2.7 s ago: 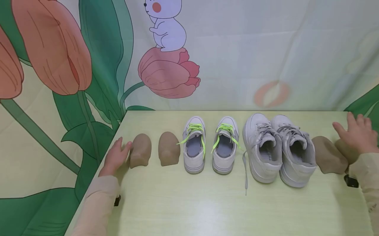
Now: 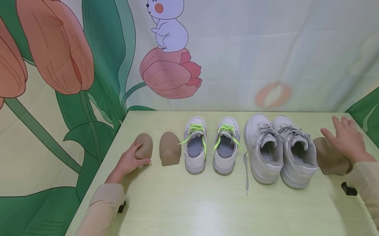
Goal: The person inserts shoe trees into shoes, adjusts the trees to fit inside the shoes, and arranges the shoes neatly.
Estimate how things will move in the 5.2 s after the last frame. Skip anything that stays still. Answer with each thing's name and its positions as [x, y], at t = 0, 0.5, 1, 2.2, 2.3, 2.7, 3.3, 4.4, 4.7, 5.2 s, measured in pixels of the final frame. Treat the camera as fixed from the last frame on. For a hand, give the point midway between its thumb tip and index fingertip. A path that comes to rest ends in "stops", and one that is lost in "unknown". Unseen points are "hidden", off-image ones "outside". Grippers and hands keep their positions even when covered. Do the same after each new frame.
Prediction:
small brown shoe tree: [143, 148] [144, 147] [144, 147] [145, 146] [145, 146] [147, 145] [149, 144] [158, 142] [161, 142] [166, 142]
left hand: [147, 147] [145, 147] [144, 146] [142, 146] [143, 146] [144, 146] [146, 145] [155, 142] [156, 143] [161, 144]
right hand: [309, 121] [304, 120] [297, 118] [282, 118] [280, 118] [274, 118] [267, 120] [252, 125] unknown

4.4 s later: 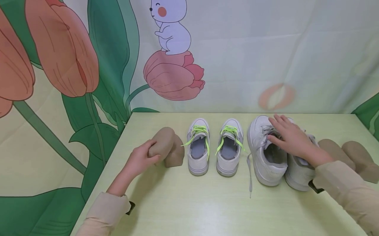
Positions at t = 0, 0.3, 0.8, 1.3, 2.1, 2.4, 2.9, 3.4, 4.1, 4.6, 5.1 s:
small brown shoe tree: [162, 144] [164, 144] [169, 144] [174, 145] [183, 149] [184, 151] [188, 154] [190, 157] [193, 158] stops
left hand: [158, 144] [159, 145] [164, 145] [168, 146] [175, 150] [176, 152] [179, 154] [180, 156] [183, 156] stops

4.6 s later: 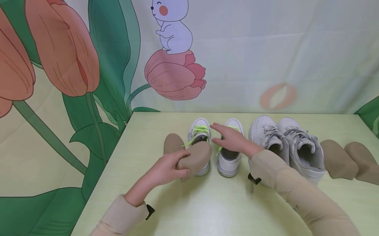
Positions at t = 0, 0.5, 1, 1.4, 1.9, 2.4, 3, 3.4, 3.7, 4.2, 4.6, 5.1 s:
small brown shoe tree: [196, 158] [196, 158] [196, 158] [198, 157] [200, 155] [201, 152] [202, 153] [201, 155] [201, 155] [201, 151] [201, 149] [200, 148]
left hand: [186, 157] [186, 156] [186, 156] [188, 155] [191, 151] [191, 148] [197, 153] [198, 157] [199, 159] [200, 152] [201, 146] [198, 143]

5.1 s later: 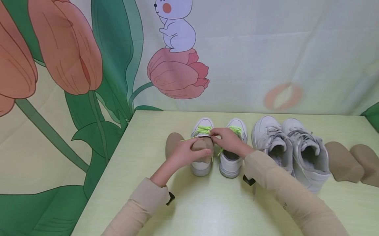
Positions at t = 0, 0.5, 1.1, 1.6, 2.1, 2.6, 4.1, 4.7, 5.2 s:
right hand: [204, 135] [210, 146] [208, 149] [216, 143] [217, 143] [205, 133] [200, 134] stops

